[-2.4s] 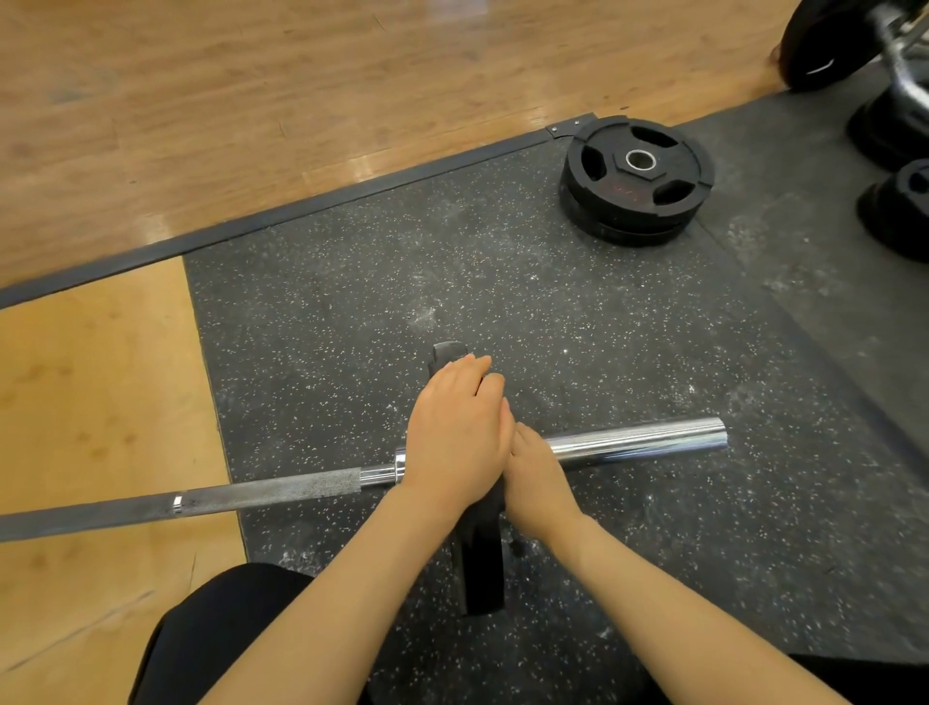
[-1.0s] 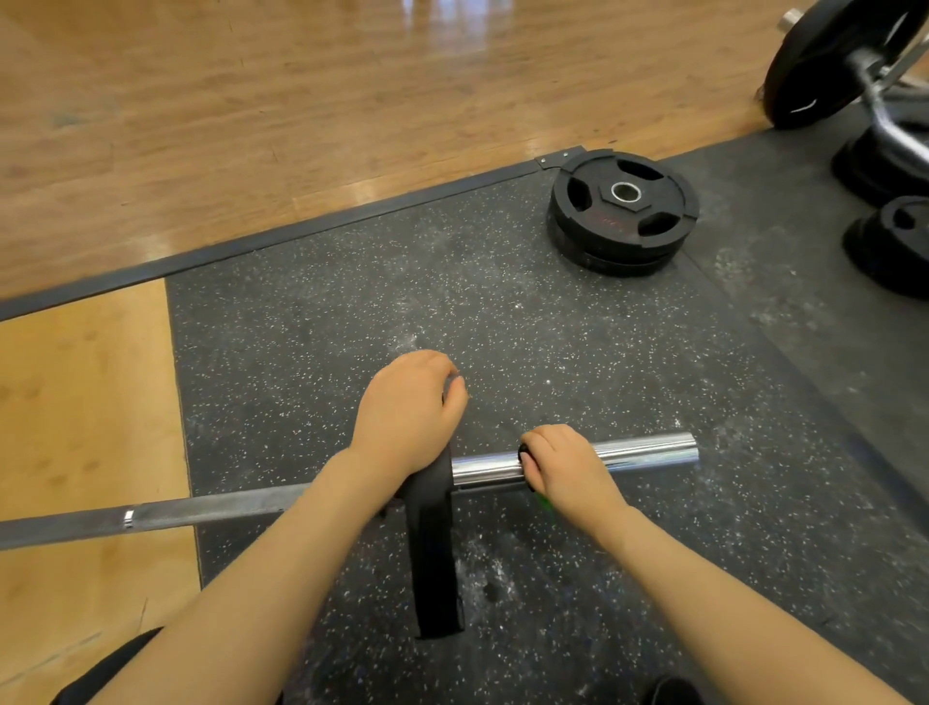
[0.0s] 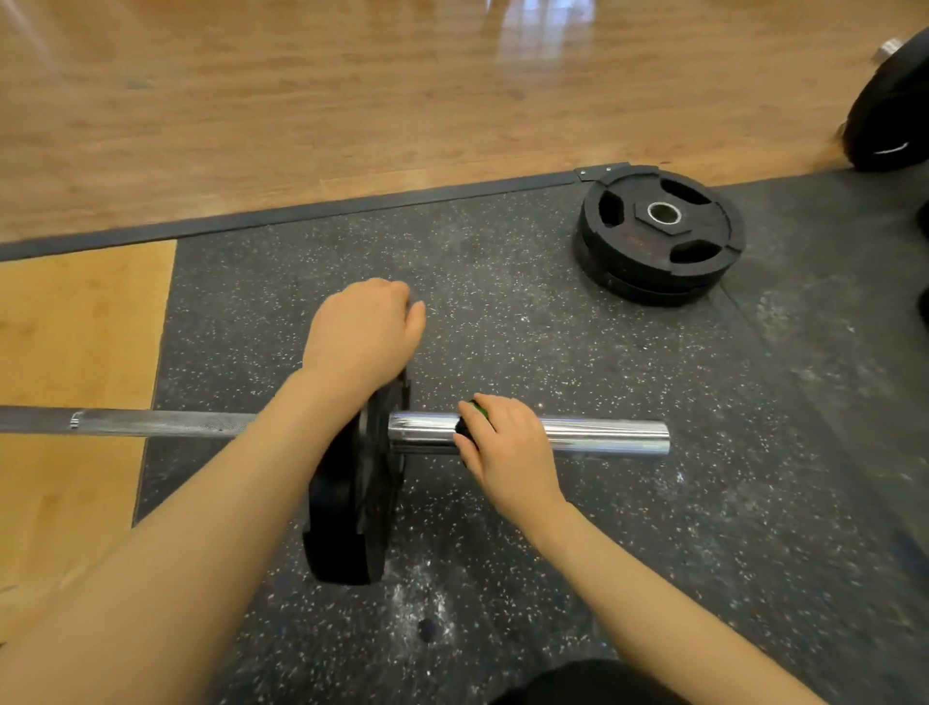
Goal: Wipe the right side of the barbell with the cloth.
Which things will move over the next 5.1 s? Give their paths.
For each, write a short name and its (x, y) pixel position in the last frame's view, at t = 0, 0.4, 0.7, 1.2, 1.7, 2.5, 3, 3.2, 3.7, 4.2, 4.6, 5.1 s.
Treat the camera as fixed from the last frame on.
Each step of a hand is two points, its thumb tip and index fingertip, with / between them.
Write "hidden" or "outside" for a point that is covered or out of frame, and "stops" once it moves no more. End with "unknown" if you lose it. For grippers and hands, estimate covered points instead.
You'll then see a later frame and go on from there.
dark cloth with green patch: (470, 426) (575, 425) (534, 413) (613, 425) (542, 423) (604, 465) (492, 514) (477, 536) (588, 571) (547, 566) (518, 557) (620, 566)
straight steel barbell with black plate: (356, 427) (365, 414) (364, 413) (364, 413) (365, 416) (359, 448) (344, 514) (338, 537) (330, 567) stops
left hand: (416, 292)/(399, 306) (415, 270)/(397, 284) (416, 269)/(398, 285) (417, 271)/(399, 287) (414, 273)/(397, 289) (413, 340)/(395, 342) (427, 357)/(400, 358) (425, 395)/(405, 394) (415, 425)/(390, 439) (412, 426)/(385, 453) (415, 426)/(389, 444) (416, 421)/(387, 445)
right hand: (461, 429)/(467, 409) (570, 415)/(573, 400) (531, 411)/(533, 399) (618, 406)/(615, 402) (534, 417)/(544, 398) (598, 442)/(602, 429) (481, 501)/(489, 486) (461, 530)/(476, 517) (570, 546)/(583, 555) (529, 552)/(541, 548) (504, 556)/(518, 546) (607, 558)/(617, 538)

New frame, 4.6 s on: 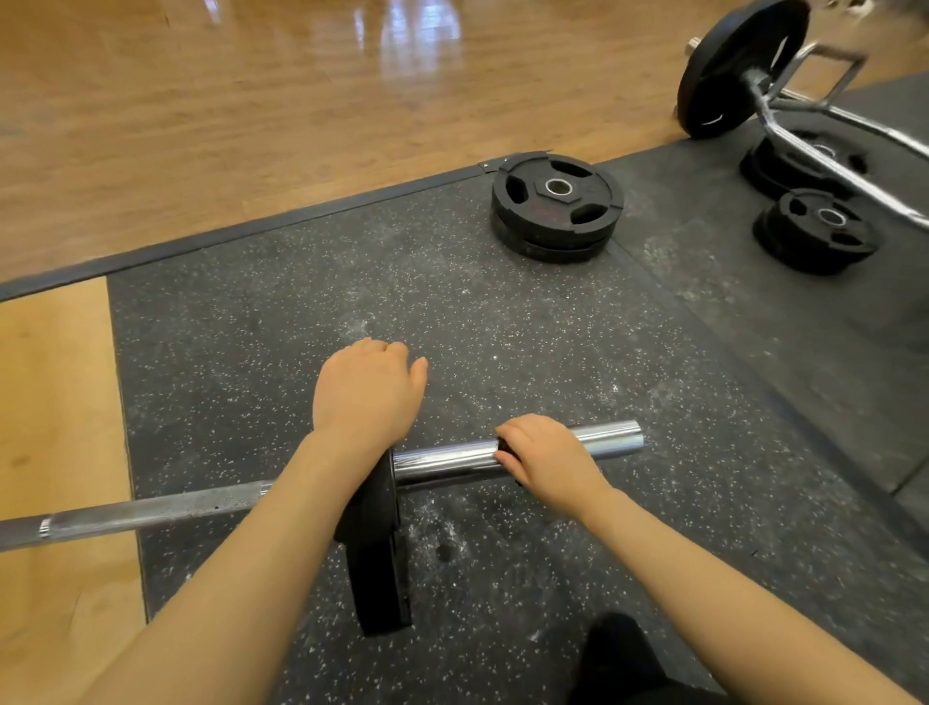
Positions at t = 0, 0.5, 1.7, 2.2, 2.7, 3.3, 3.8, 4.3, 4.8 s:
dark cloth with green patch: (508, 451) (583, 439) (562, 343) (513, 316) (501, 315) (458, 295) (460, 289) (541, 285) (456, 289)
straight steel barbell with black plate: (369, 477) (369, 476) (369, 360) (369, 327) (367, 307) (360, 294) stops
left hand: (413, 349)/(393, 374) (413, 346)/(391, 375) (390, 265)/(376, 256) (394, 262)/(372, 253) (397, 257)/(373, 246) (382, 210)/(361, 230) (384, 206)/(360, 222) (385, 204)/(363, 226) (388, 200)/(364, 218)
right hand: (498, 449)/(506, 447) (573, 433)/(577, 423) (547, 313)/(551, 330) (504, 298)/(506, 287) (491, 299)/(495, 291) (449, 297)/(451, 275) (456, 290)/(458, 266) (541, 273)/(546, 253) (454, 289)/(452, 270)

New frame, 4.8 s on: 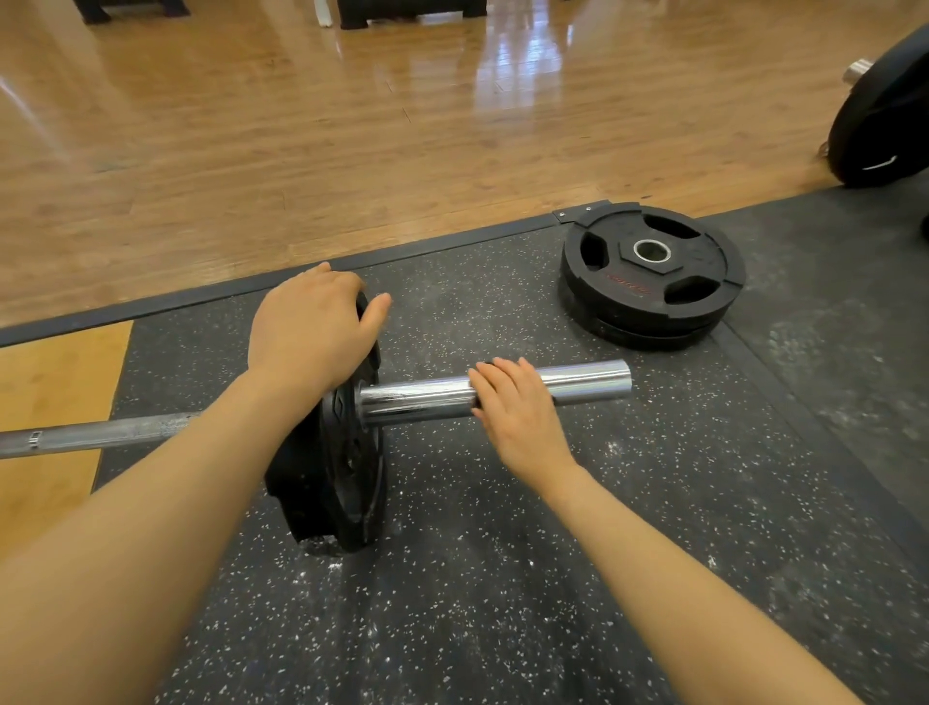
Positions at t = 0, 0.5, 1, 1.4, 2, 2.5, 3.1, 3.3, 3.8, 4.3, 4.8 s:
dark cloth with green patch: (483, 400) (520, 408) (506, 391) (520, 367) (469, 367) (554, 344) (564, 351) (581, 350) (624, 368) (545, 404) (748, 377)
straight steel barbell with black plate: (334, 408) (334, 407) (332, 401) (330, 385) (333, 368) (333, 351) (335, 358) (335, 359) (332, 363) (317, 364) outside
left hand: (384, 289)/(355, 307) (384, 280)/(355, 295) (380, 271)/(352, 274) (349, 264)/(332, 273) (360, 252)/(339, 249) (360, 215)/(338, 227) (363, 229)/(340, 244) (362, 233)/(340, 251) (363, 243)/(337, 256) (364, 290)/(347, 269) outside/(371, 52)
right hand: (479, 400)/(481, 371) (543, 402)/(516, 362) (487, 410)/(493, 350) (503, 373)/(517, 331) (467, 391)/(470, 336) (560, 367)/(559, 310) (554, 362)/(563, 311) (568, 361)/(582, 309) (606, 364)/(635, 330) (518, 380)/(547, 372) (636, 239)/(714, 212)

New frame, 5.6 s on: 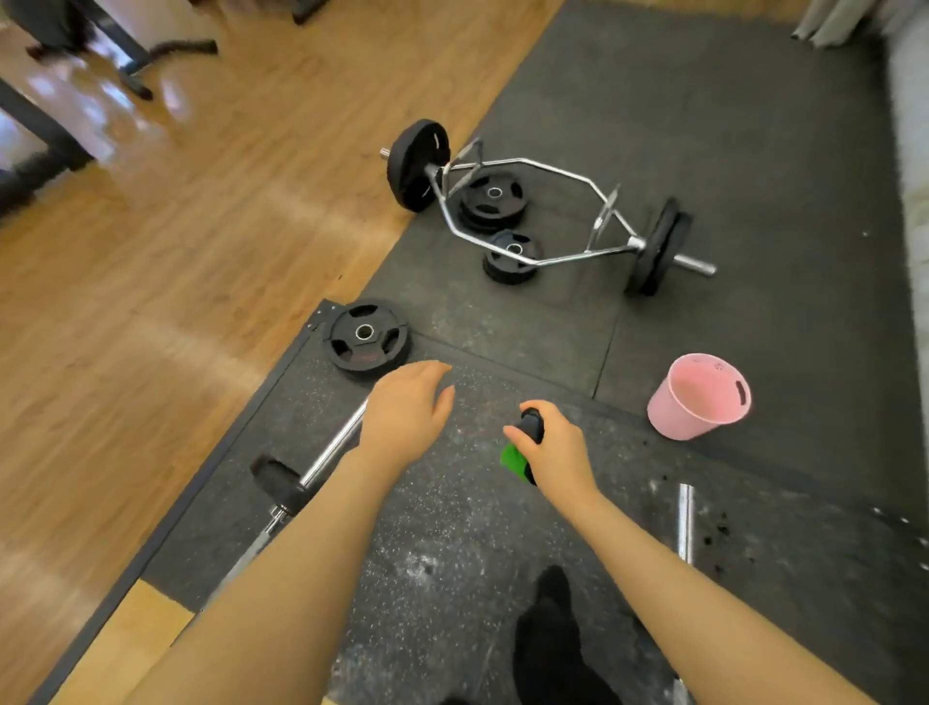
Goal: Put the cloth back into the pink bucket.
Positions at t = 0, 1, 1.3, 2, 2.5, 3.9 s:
dark cloth with green patch: (524, 443) (811, 282) (824, 242) (865, 265) (826, 296) (688, 389)
left hand: (446, 386)/(444, 365) (782, 212)/(787, 203) (817, 186)/(830, 181) (896, 212)/(910, 217) (859, 254)/(877, 261) (701, 365)/(708, 376)
right hand: (506, 425)/(517, 409) (803, 268)/(812, 274) (822, 232)/(852, 230) (865, 254)/(891, 263) (830, 289)/(846, 299) (688, 384)/(707, 394)

